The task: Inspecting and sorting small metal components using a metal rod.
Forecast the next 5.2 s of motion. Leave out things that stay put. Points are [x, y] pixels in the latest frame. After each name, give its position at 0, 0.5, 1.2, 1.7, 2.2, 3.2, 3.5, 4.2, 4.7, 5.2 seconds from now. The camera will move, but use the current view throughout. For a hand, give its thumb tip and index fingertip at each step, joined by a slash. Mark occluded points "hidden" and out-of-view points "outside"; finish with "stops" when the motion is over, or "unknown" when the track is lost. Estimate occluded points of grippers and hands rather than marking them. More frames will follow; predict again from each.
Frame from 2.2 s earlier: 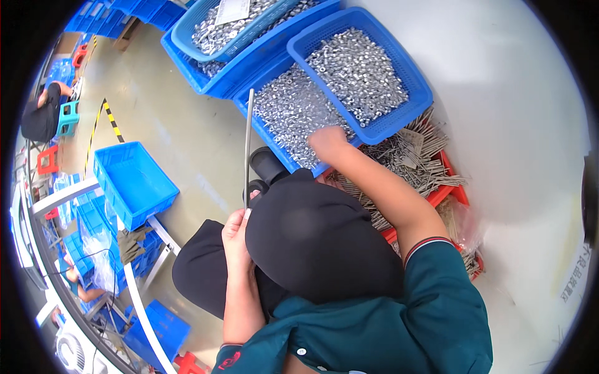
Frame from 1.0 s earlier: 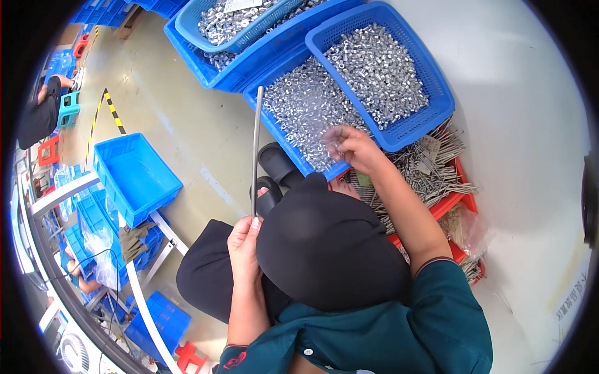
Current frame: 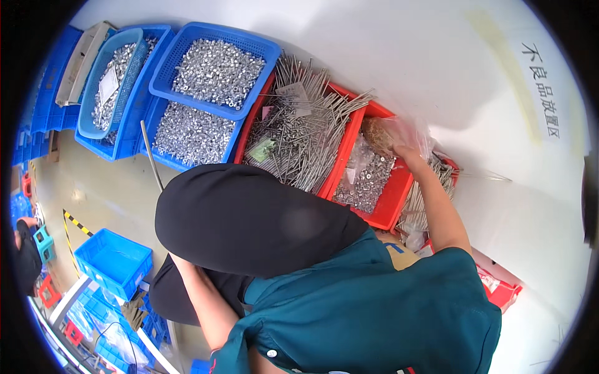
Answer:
long metal rod: [153, 163] [136, 177] [180, 75] [149, 108] [137, 218] [141, 226] [139, 225] [141, 227] [138, 227] [135, 225]
dark blue mesh basket of metal parts: [216, 71] [216, 71] [212, 72] [191, 103] [174, 188] [185, 192] stops
white paper tag: hidden hidden hidden hidden [202, 56] [202, 56] [202, 56] [201, 56] [197, 63] [210, 69]
left hand: [178, 228]/[178, 218] [169, 214]/[178, 226] [190, 103]/[190, 114] [173, 141]/[173, 152] [173, 226]/[173, 229] [178, 232]/[178, 233] [177, 231]/[177, 231] [178, 232]/[179, 234] [177, 234]/[177, 237] [174, 231]/[174, 232]
right hand: [394, 141]/[390, 148] [318, 98]/[319, 90] [259, 51]/[266, 43] [242, 81]/[251, 74] [206, 159]/[215, 152] [197, 93]/[203, 86] [180, 134]/[179, 123] [211, 63]/[213, 51] [181, 99]/[188, 87] [165, 143]/[160, 129]

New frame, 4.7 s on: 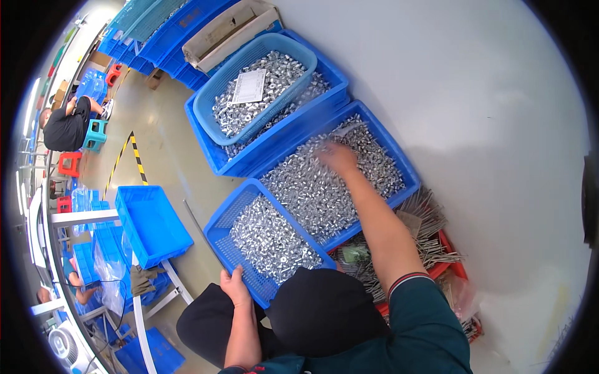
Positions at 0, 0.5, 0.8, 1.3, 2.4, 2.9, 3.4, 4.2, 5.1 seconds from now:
long metal rod: [204, 236] [203, 234] [204, 233] [204, 234] [206, 232] [206, 233] [204, 230] [321, 136] [316, 149]
dark blue mesh basket of metal parts: [267, 240] [266, 237] [267, 235] [267, 235] [269, 233] [270, 234] [264, 235] [355, 165] [361, 162]
white paper tag: [347, 130] [354, 144] [354, 144] [354, 144] [355, 146] [344, 157] [344, 157] hidden hidden
left hand: [238, 268]/[237, 271] [237, 265]/[236, 266] [237, 264]/[237, 267] [238, 263]/[237, 268] [238, 263]/[238, 265] [240, 262]/[239, 266] [240, 259]/[239, 262] [317, 177]/[317, 190] [303, 196]/[300, 203]
right hand: [315, 155]/[325, 145] [277, 187]/[280, 169] [312, 181]/[308, 170] [367, 170]/[378, 162] [352, 178]/[355, 163] [316, 181]/[319, 170] [301, 233]/[312, 224] [397, 158]/[406, 154] [399, 165]/[401, 151]

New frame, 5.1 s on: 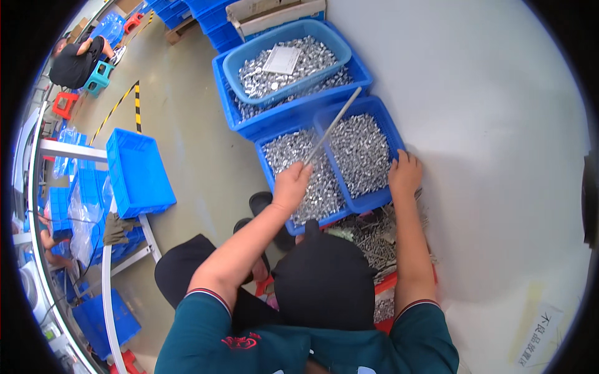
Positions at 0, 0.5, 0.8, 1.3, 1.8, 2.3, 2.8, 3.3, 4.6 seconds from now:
long metal rod: [330, 128] [241, 183] [244, 199] [240, 196] [234, 195] [236, 193] [236, 195] [235, 194] [242, 194]
small metal nut: hidden hidden hidden hidden hidden hidden [287, 151] [314, 180] hidden
left hand: [309, 167]/[303, 174] [236, 239]/[242, 244] [245, 248]/[252, 249] [244, 245]/[251, 248] [241, 247]/[248, 249] [242, 247]/[249, 249] [243, 246]/[250, 248] [243, 246]/[250, 248] [248, 245]/[254, 246]
right hand: [396, 161]/[401, 150] [310, 195]/[317, 179] [297, 187]/[305, 171] [294, 179]/[299, 170] [288, 170]/[290, 162] [292, 167]/[294, 162] [286, 154]/[288, 153] [315, 180]/[311, 174] [312, 194]/[318, 183]

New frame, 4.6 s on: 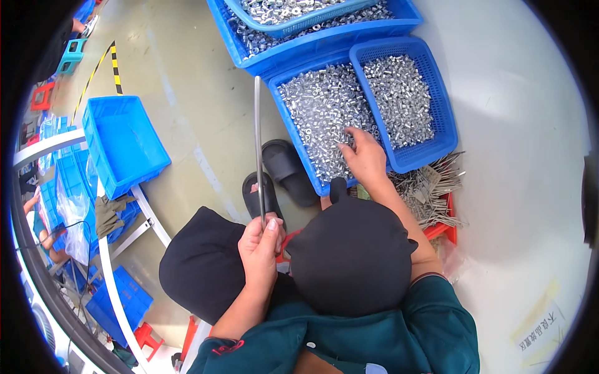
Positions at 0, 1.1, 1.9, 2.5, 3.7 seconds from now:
small metal nut: hidden hidden [318, 114] [333, 128] [350, 132]
right hand: [343, 146]/[349, 132] [297, 89]/[300, 83] [318, 122]/[321, 111] [341, 122]/[334, 120] [353, 132]/[349, 126]

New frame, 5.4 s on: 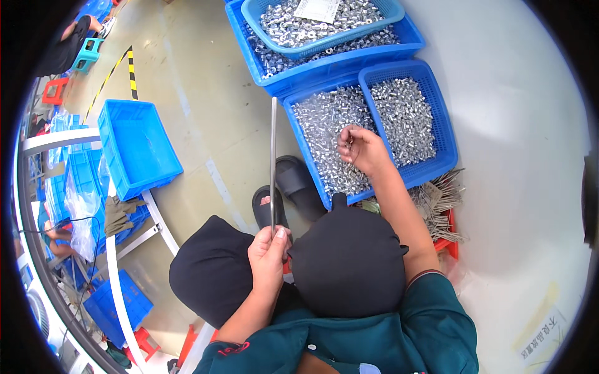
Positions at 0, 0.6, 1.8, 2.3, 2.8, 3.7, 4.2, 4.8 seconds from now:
long metal rod: [273, 167] [273, 168] [273, 168] [273, 167] [269, 163] [291, 145] [272, 180] [263, 175]
small metal nut: [348, 139] [332, 140] [333, 141] [337, 141] [371, 170] hidden hidden hidden
left hand: [281, 229]/[287, 231] [281, 231]/[287, 232] [282, 231]/[288, 233] [282, 231]/[287, 233] [279, 228]/[283, 231] [275, 224]/[277, 206] [276, 234]/[282, 239] [273, 235]/[278, 236]
right hand: [353, 129]/[348, 137] [330, 146]/[334, 137] [333, 146]/[335, 143] [340, 145]/[341, 145] [377, 171]/[374, 169] [423, 298]/[431, 291] [413, 258]/[422, 245] [348, 185]/[356, 156]

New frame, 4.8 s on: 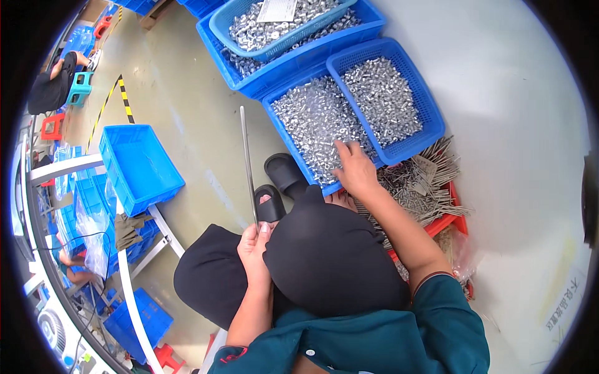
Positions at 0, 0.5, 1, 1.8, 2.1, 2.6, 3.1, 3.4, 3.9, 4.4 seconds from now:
long metal rod: [249, 169] [253, 166] [252, 162] [259, 164] [261, 163] [263, 161] [259, 157] [261, 157] [273, 155] [293, 161]
handful of metal nuts: hidden hidden hidden hidden hidden hidden [326, 138] [336, 138] [351, 116] [356, 98]
left hand: [265, 225]/[270, 225] [268, 222]/[273, 223] [269, 220]/[275, 222] [270, 220]/[275, 222] [273, 218]/[279, 222] [275, 218]/[280, 221] [272, 216]/[279, 220] [272, 216]/[279, 219] [274, 216]/[282, 217] [275, 223]/[288, 229]
right hand: [337, 171]/[340, 141] [315, 133]/[313, 119] [345, 156]/[348, 138] [310, 120]/[315, 100] [316, 113]/[327, 99] [322, 145]/[325, 131] [325, 122]/[320, 128] [336, 119]/[328, 126] [342, 102]/[327, 100] [345, 70]/[329, 80]

